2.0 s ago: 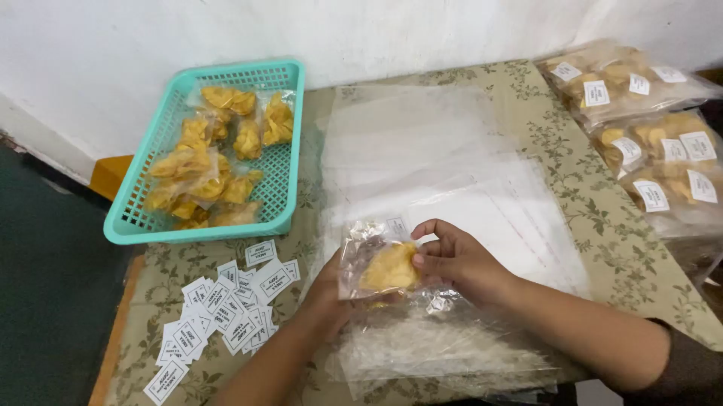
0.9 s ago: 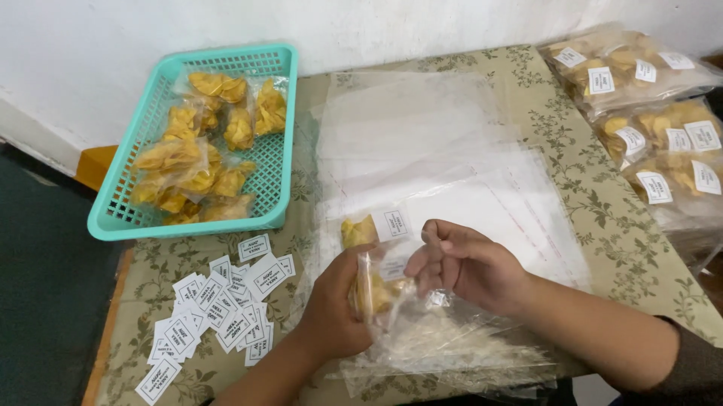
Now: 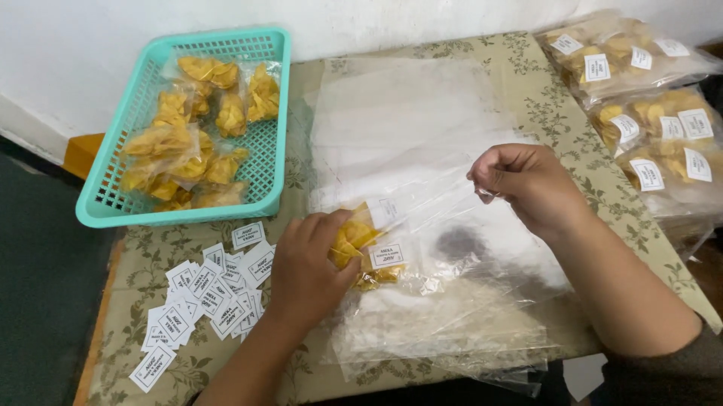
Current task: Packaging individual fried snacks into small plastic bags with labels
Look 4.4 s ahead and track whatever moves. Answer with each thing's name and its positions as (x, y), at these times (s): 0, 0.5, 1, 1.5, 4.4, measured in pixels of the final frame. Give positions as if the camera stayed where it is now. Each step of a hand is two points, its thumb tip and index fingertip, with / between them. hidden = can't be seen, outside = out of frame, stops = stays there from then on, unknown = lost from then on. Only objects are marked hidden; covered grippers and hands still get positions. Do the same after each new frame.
small clear bag of yellow fried snacks: (359, 235) (345, 217) (354, 217) (380, 323) hidden
white printed paper label: (260, 264) (260, 264) (260, 264) (260, 264) (435, 199)
left hand: (355, 257)/(347, 212) (345, 250)/(305, 200) (332, 230)/(328, 204) (354, 265)/(393, 268) (424, 370)/(459, 321)
right hand: (472, 172)/(475, 178) (464, 187)/(435, 160) (468, 169)/(450, 146) (465, 210)/(443, 199) (448, 196)/(451, 193)

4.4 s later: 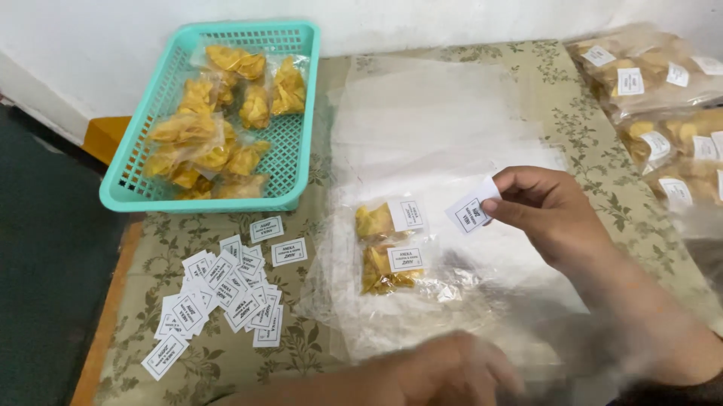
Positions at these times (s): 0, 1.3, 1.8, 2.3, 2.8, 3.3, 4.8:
small clear bag of yellow fried snacks: hidden (410, 276) (419, 289) (418, 288) (415, 275) (390, 220) (392, 225)
white printed paper label: (472, 210) (535, 134) (524, 167) (487, 250) (469, 231) (446, 210) (433, 217)
left hand: (458, 389)/(494, 339) (432, 298)/(438, 253) (436, 331)/(448, 286) (431, 320)/(441, 279) (401, 276)/(419, 233) (398, 241)/(381, 204) (399, 247)/(389, 210)
right hand: (481, 206)/(485, 204) (550, 131)/(551, 121) (541, 155)/(536, 144) (569, 182)/(493, 221) (490, 215)/(475, 223) (469, 208)/(462, 207) (447, 214)/(443, 204)

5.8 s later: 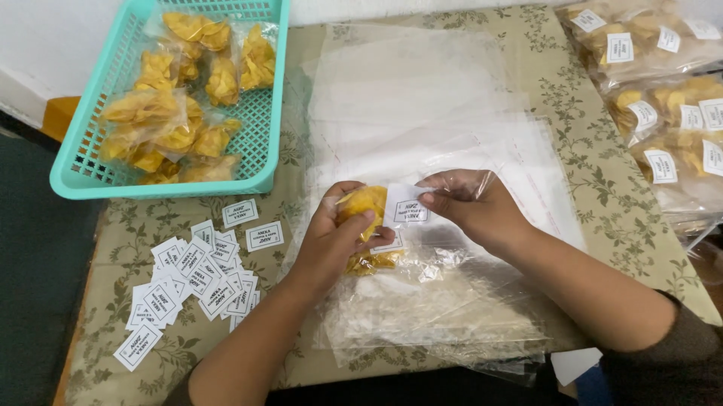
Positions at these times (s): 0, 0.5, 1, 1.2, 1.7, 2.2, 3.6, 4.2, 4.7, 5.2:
small clear bag of yellow fried snacks: (368, 208) (371, 212) (369, 210) (371, 211) (369, 211) (351, 206) (381, 251) (388, 255) (404, 242) (414, 237)
white printed paper label: (409, 206) (410, 214) (406, 216) (408, 215) (407, 212) (387, 202) (396, 249) (411, 272) (428, 229) (446, 220)
left hand: (368, 214)/(363, 192) (375, 218)/(371, 195) (379, 219)/(375, 193) (378, 219)/(374, 193) (375, 220)/(371, 195) (375, 212)/(354, 189) (367, 213)/(373, 219) (403, 250)/(409, 247) (410, 263)/(399, 210) (414, 248)/(402, 212)
right hand: (414, 195)/(414, 186) (416, 205)/(412, 194) (411, 207)/(415, 195) (409, 207)/(413, 194) (411, 202)/(411, 193) (424, 196)/(431, 177) (445, 192)/(429, 209) (413, 269)/(397, 225) (450, 195)/(433, 191) (492, 194)/(464, 187)

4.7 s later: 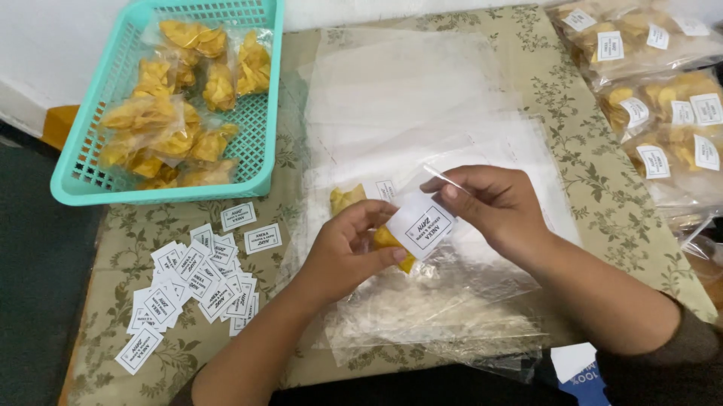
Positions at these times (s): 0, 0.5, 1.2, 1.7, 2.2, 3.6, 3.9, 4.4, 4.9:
small clear bag of yellow fried snacks: (398, 239) (408, 234) (426, 200) (412, 194) (393, 194) (449, 157) (566, 48) (570, 55) (518, 201)
white printed paper label: (421, 227) (439, 217) (461, 183) (441, 179) (423, 175) (479, 156) (595, 61) (596, 64) (536, 179)
large clear plastic bag: (443, 231) (443, 231) (443, 231) (443, 231) (443, 231) (443, 231) (443, 231) (468, 231) (477, 218)
left hand: (404, 260)/(393, 209) (408, 245)/(396, 210) (428, 207)/(410, 178) (418, 203)/(403, 179) (405, 197)/(386, 179) (451, 147)/(413, 77) (500, 145)/(497, 129) (506, 169)/(510, 166) (491, 129)/(492, 125)
right hand: (441, 192)/(425, 188) (483, 191)/(456, 184) (504, 144)/(477, 110) (461, 141)/(446, 143) (456, 154)/(440, 140) (481, 157)/(456, 134) (583, 62)/(600, 44) (594, 61)/(604, 62) (544, 168)/(518, 156)

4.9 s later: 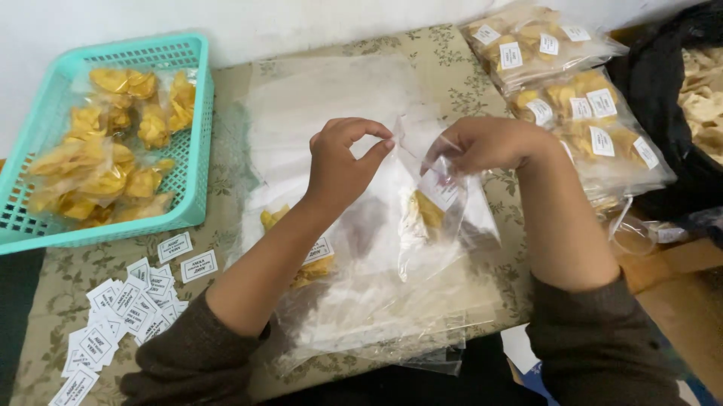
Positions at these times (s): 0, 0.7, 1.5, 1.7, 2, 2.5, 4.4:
small clear bag of yellow fried snacks: (429, 205) (359, 282) (338, 272) (344, 297) (327, 267) (320, 282) (292, 307)
white printed paper label: (442, 184) (372, 257) (350, 250) (358, 273) (341, 249) (330, 279) (314, 295)
large clear plastic bag: (386, 226) (362, 245) (363, 246) (368, 248) (365, 244) (364, 245) (361, 238)
left hand: (388, 144)/(387, 141) (345, 241)/(335, 217) (333, 300)/(319, 226) (339, 300)/(325, 228) (339, 289)/(315, 223) (342, 295)/(320, 226) (314, 273)/(290, 212)
right hand: (445, 174)/(425, 165) (372, 253)/(360, 257) (350, 249)/(342, 247) (369, 266)/(365, 255) (351, 238)/(340, 241) (348, 278)/(330, 271) unknown

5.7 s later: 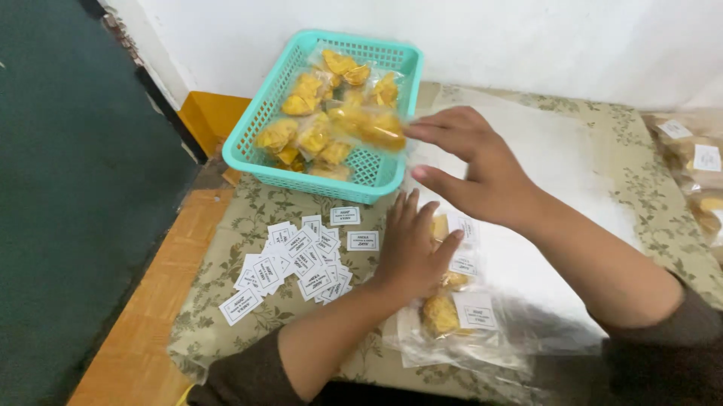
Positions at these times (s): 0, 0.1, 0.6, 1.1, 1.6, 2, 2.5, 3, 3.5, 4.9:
small clear bag of yellow fried snacks: (371, 127) (418, 177) (488, 247) (469, 229) (460, 221) (452, 215) (481, 227) (471, 236) (435, 211) (429, 205)
white printed paper label: (363, 240) (363, 240) (363, 240) (363, 240) (363, 240) (363, 240) (363, 240) (363, 240) (363, 240) (601, 161)
left hand: (462, 239)/(438, 206) (465, 237)/(455, 205) (463, 235)/(477, 214) (451, 240)/(446, 209) (436, 236)/(433, 214) (442, 235)/(436, 209) (437, 239)/(456, 209) (475, 270)/(467, 214) (447, 225)/(425, 184) (430, 217)/(423, 181)
right hand: (417, 174)/(406, 133) (488, 200)/(467, 167) (480, 265)/(490, 205) (537, 199)/(528, 193) (609, 144)/(606, 147) (621, 151)/(615, 155) (580, 178)/(578, 184) (570, 217)/(571, 210) (485, 331)/(460, 309) (583, 169)/(580, 150)

